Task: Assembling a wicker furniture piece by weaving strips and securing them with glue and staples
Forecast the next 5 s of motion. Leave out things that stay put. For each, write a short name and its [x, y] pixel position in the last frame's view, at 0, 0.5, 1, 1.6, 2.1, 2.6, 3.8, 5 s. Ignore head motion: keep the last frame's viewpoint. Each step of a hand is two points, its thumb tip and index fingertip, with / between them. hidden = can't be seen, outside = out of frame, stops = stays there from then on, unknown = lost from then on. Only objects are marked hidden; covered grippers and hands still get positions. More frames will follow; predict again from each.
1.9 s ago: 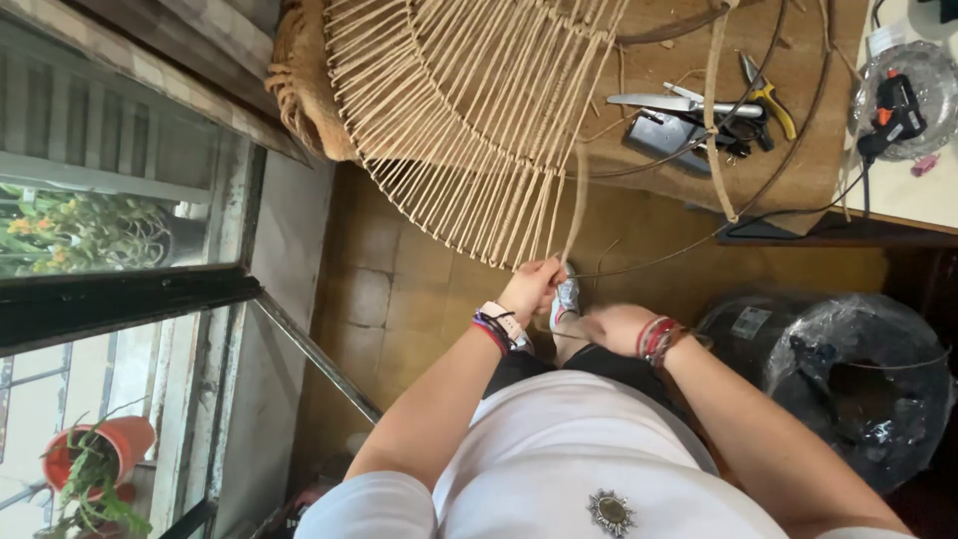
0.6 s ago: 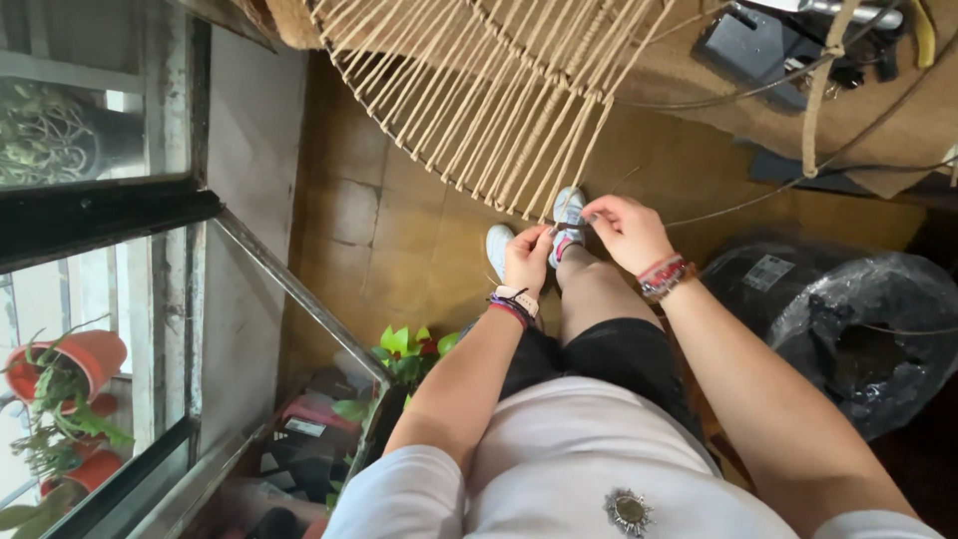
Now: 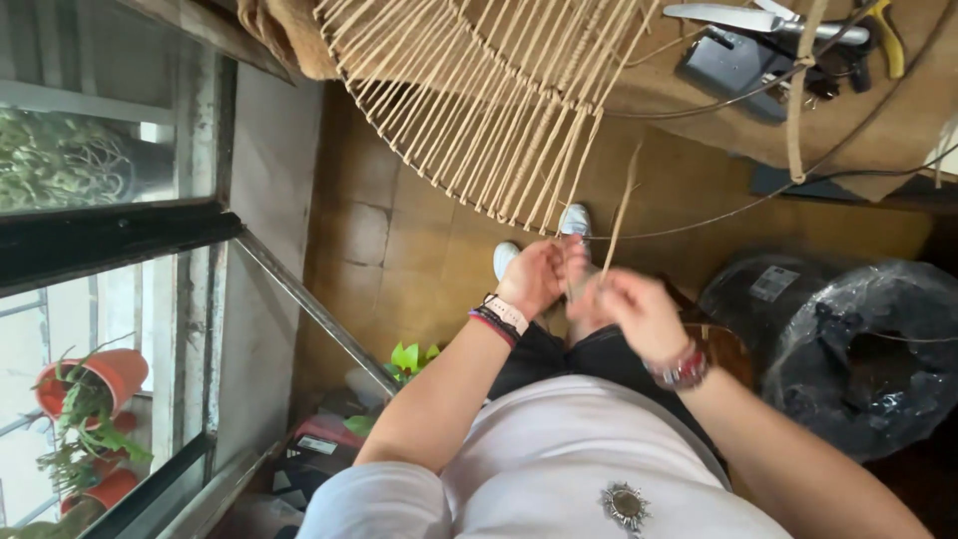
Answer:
short tan wicker strip: [611, 252] [567, 320] [553, 276] [592, 245] [571, 197] [608, 109] [713, 160] outside
left hand: [551, 239]/[578, 238] [563, 252]/[557, 290] [565, 274]/[562, 300] [540, 249]/[542, 248] [565, 194]/[557, 203] [602, 144]/[606, 118] [566, 236]/[578, 198] [745, 1]/outside
right hand: [604, 290]/[595, 292] [595, 316]/[587, 314] [581, 304]/[576, 284] [660, 323]/[613, 295] [565, 197]/[563, 209] [630, 67]/[623, 83] [732, 212]/[721, 182] outside

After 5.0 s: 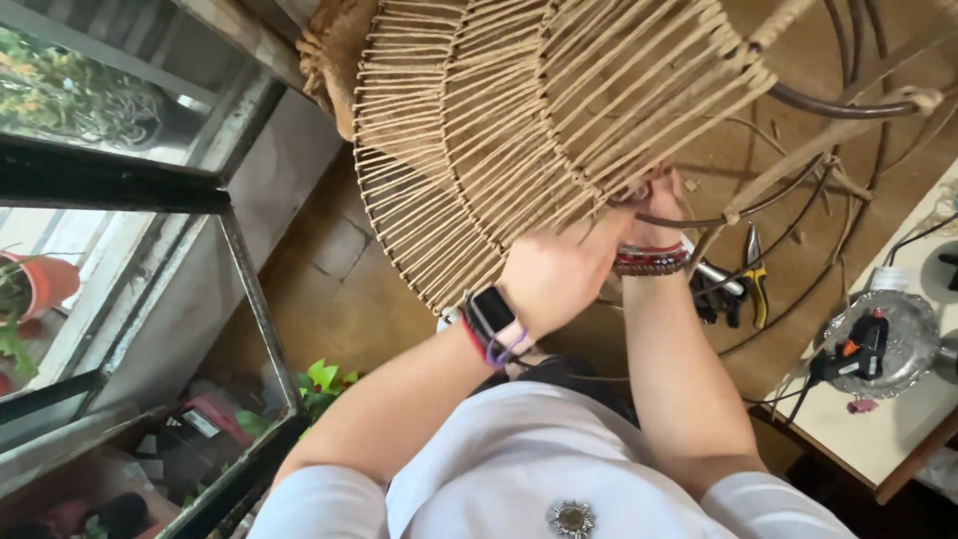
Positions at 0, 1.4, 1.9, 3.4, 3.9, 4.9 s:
short tan wicker strip: [629, 198] [624, 230] [634, 242] [660, 255] [478, 337] [537, 398]
left hand: [612, 248]/[621, 228] [598, 276]/[588, 277] [600, 270]/[601, 270] [536, 313]/[517, 315] [503, 289]/[511, 300] [541, 277]/[547, 274]
right hand: [665, 158]/[646, 166] [636, 205]/[618, 222] [641, 309]/[656, 291] [665, 284]/[623, 255] [613, 203]/[618, 194] [606, 289]/[591, 281]

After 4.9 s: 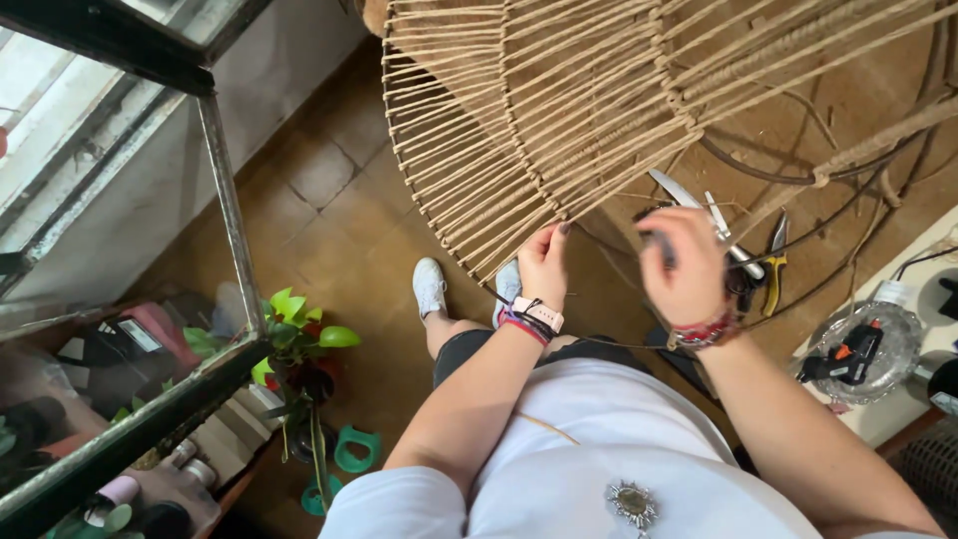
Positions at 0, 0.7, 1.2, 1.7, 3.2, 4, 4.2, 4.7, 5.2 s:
short tan wicker strip: [536, 352] [528, 331] [562, 316] [610, 311] [480, 318] [463, 347] [473, 346] [556, 237] [621, 217]
left hand: [565, 226]/[571, 224] [562, 230]/[571, 231] [579, 245]/[583, 241] [576, 221]/[596, 227] [491, 299]/[494, 297] [488, 301]/[503, 304] [497, 281]/[505, 284] [537, 268]/[541, 272] [577, 259]/[587, 234]
right hand: [655, 239]/[643, 227] [608, 230]/[598, 222] [574, 223]/[573, 222] [575, 325]/[560, 316] [511, 302]/[506, 305] [456, 383]/[454, 379] [495, 356]/[488, 350] [553, 251]/[544, 248] [578, 230]/[575, 226]

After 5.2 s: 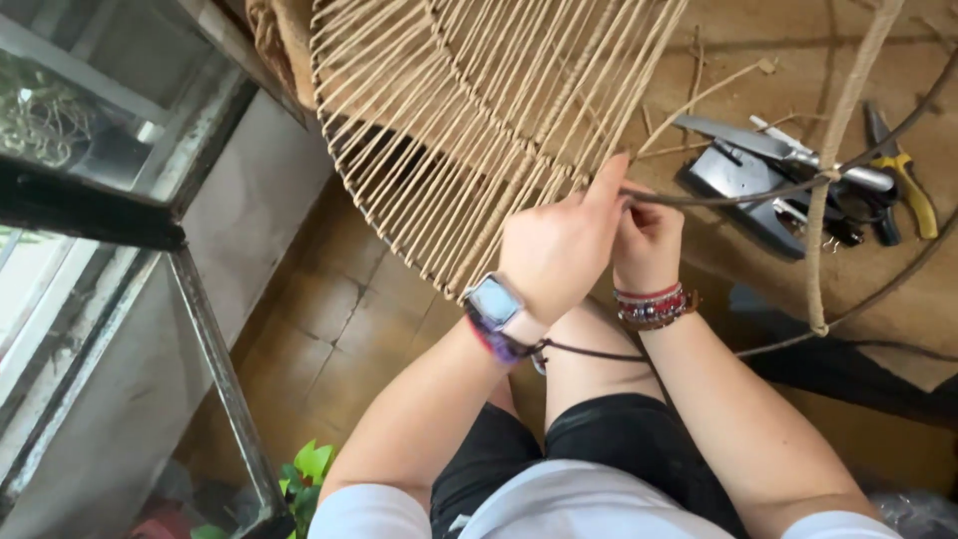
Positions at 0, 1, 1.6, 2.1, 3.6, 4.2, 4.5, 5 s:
short tan wicker strip: [659, 132] [631, 240] [621, 242] [633, 244] [618, 249] [628, 215] [625, 154] [647, 127]
black binder clip: hidden hidden [921, 221] [551, 378] [543, 325] stops
black-handled scissors: [843, 173] [843, 173] [843, 173] [843, 173] [843, 173] [890, 215] [851, 344] [653, 259]
left hand: [623, 200]/[622, 157] [623, 231]/[606, 236] [621, 232]/[610, 238] [616, 235]/[609, 235] [615, 233]/[614, 234] [616, 206]/[624, 208] [614, 163]/[623, 181] [626, 140]/[638, 146]
right hand: [608, 193]/[602, 192] [766, 255]/[758, 242] [850, 258]/[842, 260] [543, 397]/[551, 376] [867, 203]/[856, 196] [914, 237]/[915, 253] [898, 388]/[865, 343] [672, 288]/[683, 293]

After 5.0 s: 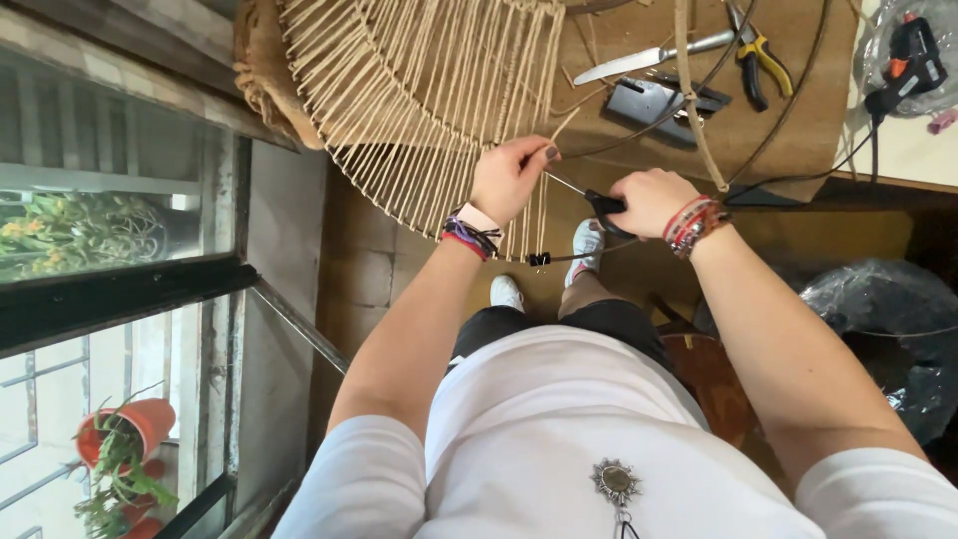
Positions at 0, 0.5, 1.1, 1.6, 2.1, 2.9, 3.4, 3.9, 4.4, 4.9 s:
short tan wicker strip: [560, 129] [569, 140] [564, 206] stops
black-handled scissors: [593, 199] [570, 186] [804, 159] [798, 38] [788, 60] stops
long tan wicker strip: hidden hidden hidden hidden outside outside outside outside [829, 297] [741, 316]
left hand: [549, 148]/[558, 147] [555, 159]/[563, 157] [738, 143]/[746, 142] [764, 59]/[764, 5] [869, 172]/[907, 149] [896, 352]/[918, 352] [898, 352]/[917, 354] [880, 353]/[901, 327] [634, 253]/[627, 258] [564, 284]/[564, 286]
right hand: [607, 217]/[617, 215] [583, 201]/[593, 189] [798, 194]/[800, 189] [792, 96]/[804, 60] [826, 170]/[847, 139] [835, 330]/[856, 328] [864, 319]/[871, 318] [874, 337]/[872, 330] [868, 307]/[862, 303] [810, 297]/[805, 293]

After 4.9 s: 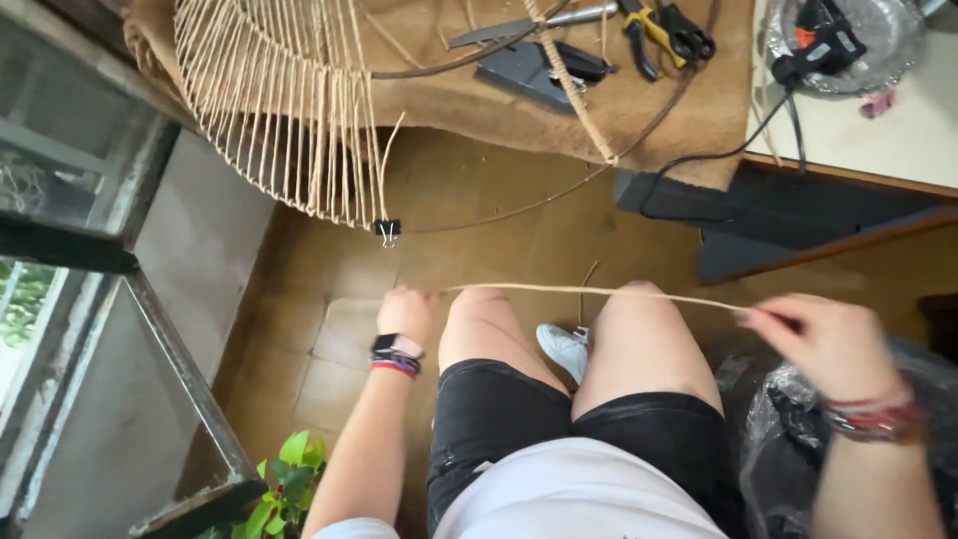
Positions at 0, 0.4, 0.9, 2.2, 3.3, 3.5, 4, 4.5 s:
long tan wicker strip: [591, 290] [561, 312] [571, 318] [599, 266] [611, 282] [635, 300] [651, 338] [682, 353]
left hand: [442, 301]/[444, 307] [535, 311]/[533, 319] [547, 313]/[555, 308] [552, 297]/[548, 296] [542, 307]/[533, 252] [560, 341]/[569, 313] [594, 334]/[584, 327] [639, 371]/[642, 320]
right hand: [737, 319]/[734, 318] [677, 338]/[674, 332] [691, 344]/[688, 339] [693, 326]/[690, 324] [728, 345]/[729, 342] [737, 352]/[722, 346] [708, 351]/[711, 349] [695, 352]/[695, 352]

